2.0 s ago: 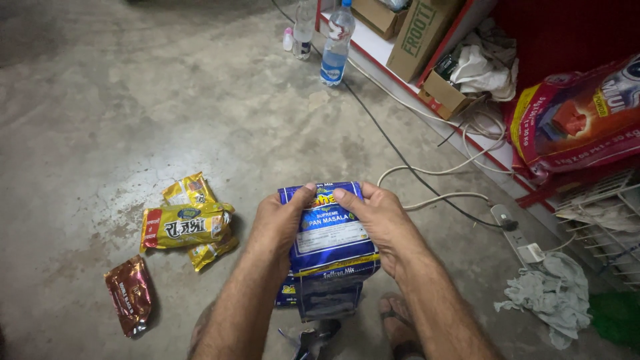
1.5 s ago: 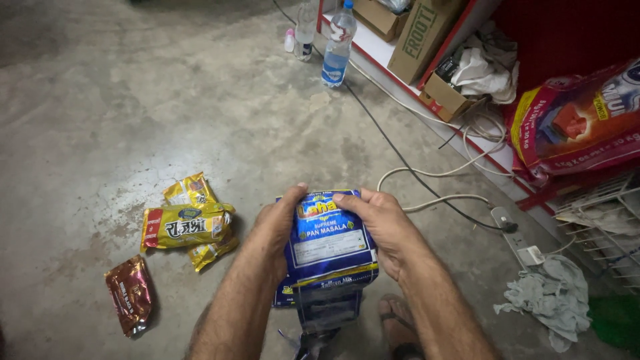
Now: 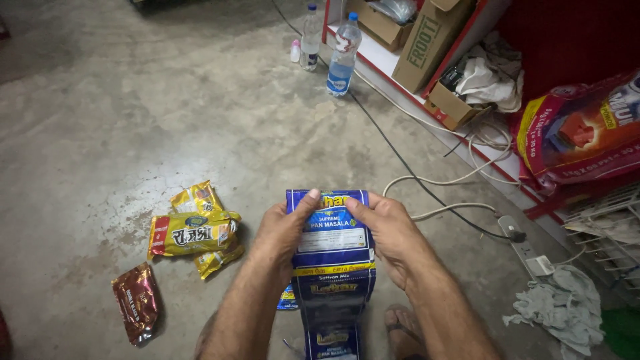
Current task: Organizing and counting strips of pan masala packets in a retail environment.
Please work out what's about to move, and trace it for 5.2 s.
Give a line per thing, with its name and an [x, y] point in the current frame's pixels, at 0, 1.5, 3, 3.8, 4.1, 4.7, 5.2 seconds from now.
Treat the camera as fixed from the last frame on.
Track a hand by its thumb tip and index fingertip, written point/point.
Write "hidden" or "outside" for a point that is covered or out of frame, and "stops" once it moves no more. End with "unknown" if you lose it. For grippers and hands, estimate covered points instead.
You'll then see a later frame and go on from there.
blue Lahar pan masala packet strip: [333, 255] [333, 258] [328, 243] [327, 248] [333, 251] [328, 221] [330, 224]
left hand: [316, 192]/[324, 204] [317, 200]/[324, 206] [320, 197]/[321, 203] [314, 191]/[318, 207] [330, 206]/[331, 215] [325, 203]/[323, 205] [327, 206]/[327, 205]
right hand: [348, 200]/[334, 203] [355, 190]/[337, 202] [348, 197]/[334, 201] [343, 208]/[336, 209] [361, 188]/[340, 204] [348, 199]/[335, 202] [350, 195]/[336, 201]

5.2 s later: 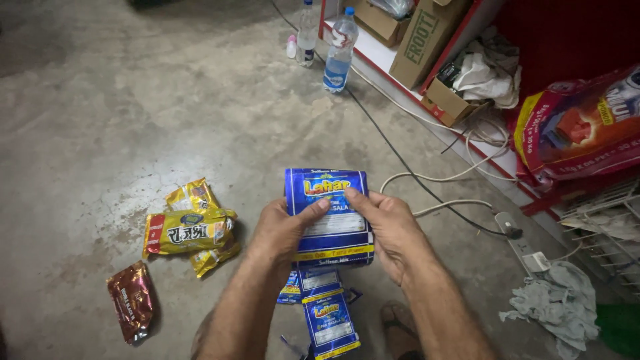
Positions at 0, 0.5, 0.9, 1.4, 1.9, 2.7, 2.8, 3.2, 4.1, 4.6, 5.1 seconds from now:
blue Lahar pan masala packet strip: [329, 220] [336, 229] [329, 238] [326, 235] [336, 224] [327, 227] [324, 227] [325, 211] [327, 222] stops
left hand: [326, 201]/[327, 201] [331, 202]/[330, 207] [312, 188]/[320, 203] [306, 185]/[319, 201] [332, 215]/[332, 206] [292, 171]/[318, 200] [282, 170]/[313, 199] [311, 200]/[319, 198] [298, 171]/[316, 191] [311, 188]/[319, 188] [314, 191]/[315, 181]
right hand: [350, 191]/[336, 197] [356, 191]/[348, 193] [356, 187]/[342, 209] [348, 198]/[334, 202] [353, 192]/[338, 194] [349, 188]/[343, 191] [345, 189]/[338, 194] [350, 186]/[336, 194] [341, 195]/[331, 191] [353, 180]/[339, 188] [351, 182]/[338, 184]

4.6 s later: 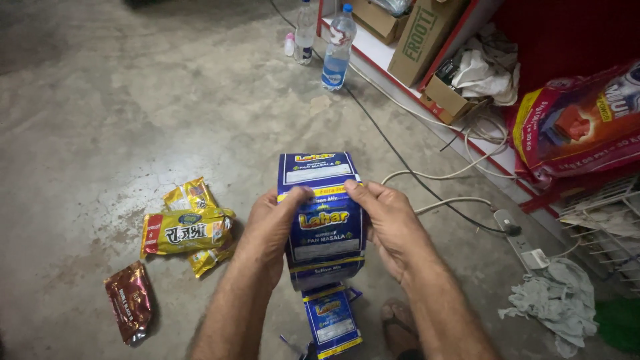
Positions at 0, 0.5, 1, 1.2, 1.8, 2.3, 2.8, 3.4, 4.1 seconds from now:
blue Lahar pan masala packet strip: [323, 222] [325, 226] [319, 234] [323, 237] [315, 237] [312, 236] [308, 236] stops
left hand: [307, 191]/[316, 190] [311, 194]/[311, 183] [309, 187]/[308, 184] [314, 194]/[314, 188] [280, 172]/[301, 182] [278, 174]/[303, 184] [275, 176]/[299, 182] stops
right hand: [350, 182]/[336, 190] [347, 184]/[334, 186] [340, 184]/[329, 186] [343, 185]/[338, 179] [332, 190]/[329, 178] [329, 192]/[326, 178] [327, 194]/[323, 181] [326, 193]/[321, 179] [322, 192]/[319, 177]

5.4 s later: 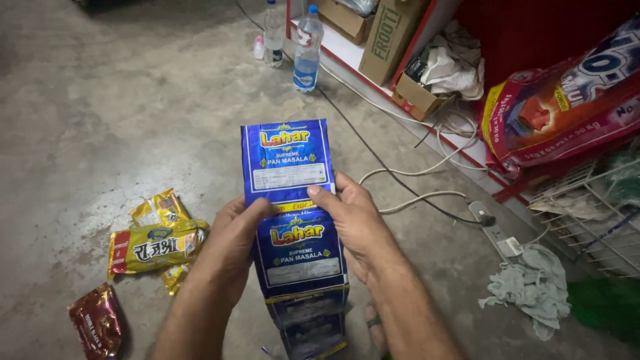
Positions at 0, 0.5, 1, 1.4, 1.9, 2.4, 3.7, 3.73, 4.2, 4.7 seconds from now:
blue Lahar pan masala packet strip: [297, 242] [295, 238] [292, 247] [298, 253] [302, 258] [300, 236] [292, 231] [292, 231] [290, 232] [294, 242]
left hand: [271, 203]/[283, 199] [276, 188]/[283, 188] [268, 179]/[271, 179] [265, 178]/[280, 187] [272, 189]/[286, 192] [274, 189]/[288, 192] [257, 174]/[273, 177] [256, 175]/[272, 174] [251, 173]/[267, 169] [263, 174]/[276, 174]
right hand: [310, 186]/[300, 178] [304, 184]/[293, 184] [299, 191]/[290, 195] [310, 181]/[296, 186] [320, 177]/[303, 181] [317, 174]/[300, 185] [311, 176]/[296, 176] [310, 176]/[297, 174] [311, 181]/[299, 175] [313, 169]/[300, 167]

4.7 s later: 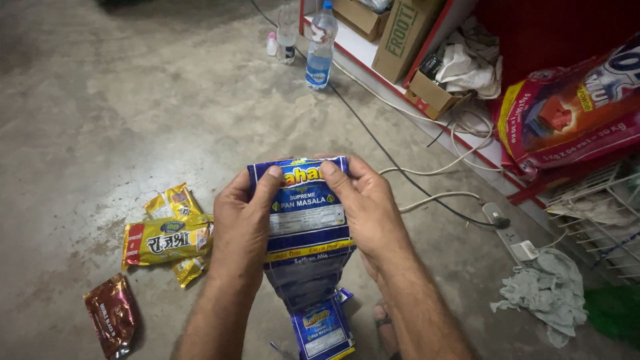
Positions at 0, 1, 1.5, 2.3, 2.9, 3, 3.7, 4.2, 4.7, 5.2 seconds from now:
blue Lahar pan masala packet strip: [305, 238] [299, 238] [300, 220] [292, 206] [297, 201] [293, 198] [314, 240] [309, 232] [317, 211] [317, 173]
left hand: [275, 170]/[288, 170] [277, 168]/[283, 173] [265, 160]/[280, 160] [258, 154]/[272, 151] [284, 163]/[292, 161] [279, 159]/[285, 159] [292, 161]/[301, 166] [285, 152]/[295, 155] [268, 115]/[291, 120] [253, 61]/[281, 52]
right hand: [326, 166]/[312, 163] [315, 169]/[303, 175] [319, 167]/[310, 160] [306, 165]/[298, 166] [317, 154]/[312, 146] [314, 159]/[308, 153] [334, 156]/[321, 155] [322, 164]/[317, 148] [358, 106]/[339, 89] [354, 73]/[356, 31]

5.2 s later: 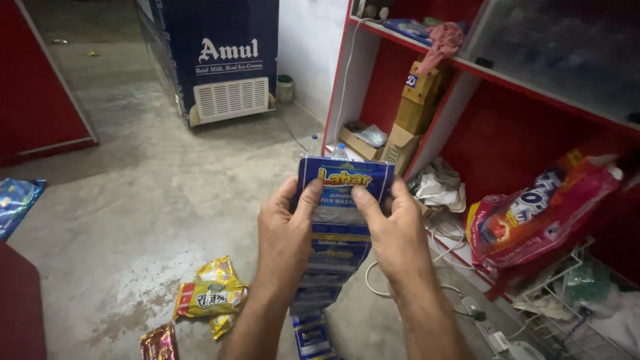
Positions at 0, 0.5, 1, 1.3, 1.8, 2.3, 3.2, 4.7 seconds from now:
blue Lahar pan masala packet strip: [338, 230] [333, 251] [343, 249] [364, 263] [384, 309] [374, 297] outside outside
left hand: [318, 183]/[327, 179] [311, 186]/[322, 212] [327, 214]/[337, 224] [346, 233]/[353, 235] [369, 250]/[361, 216] [361, 235]/[353, 207] outside outside
right hand: [357, 189]/[358, 173] [350, 201]/[346, 183] [360, 228]/[358, 209] [386, 249]/[380, 229] [425, 270]/[398, 258] [411, 255]/[390, 244] outside outside

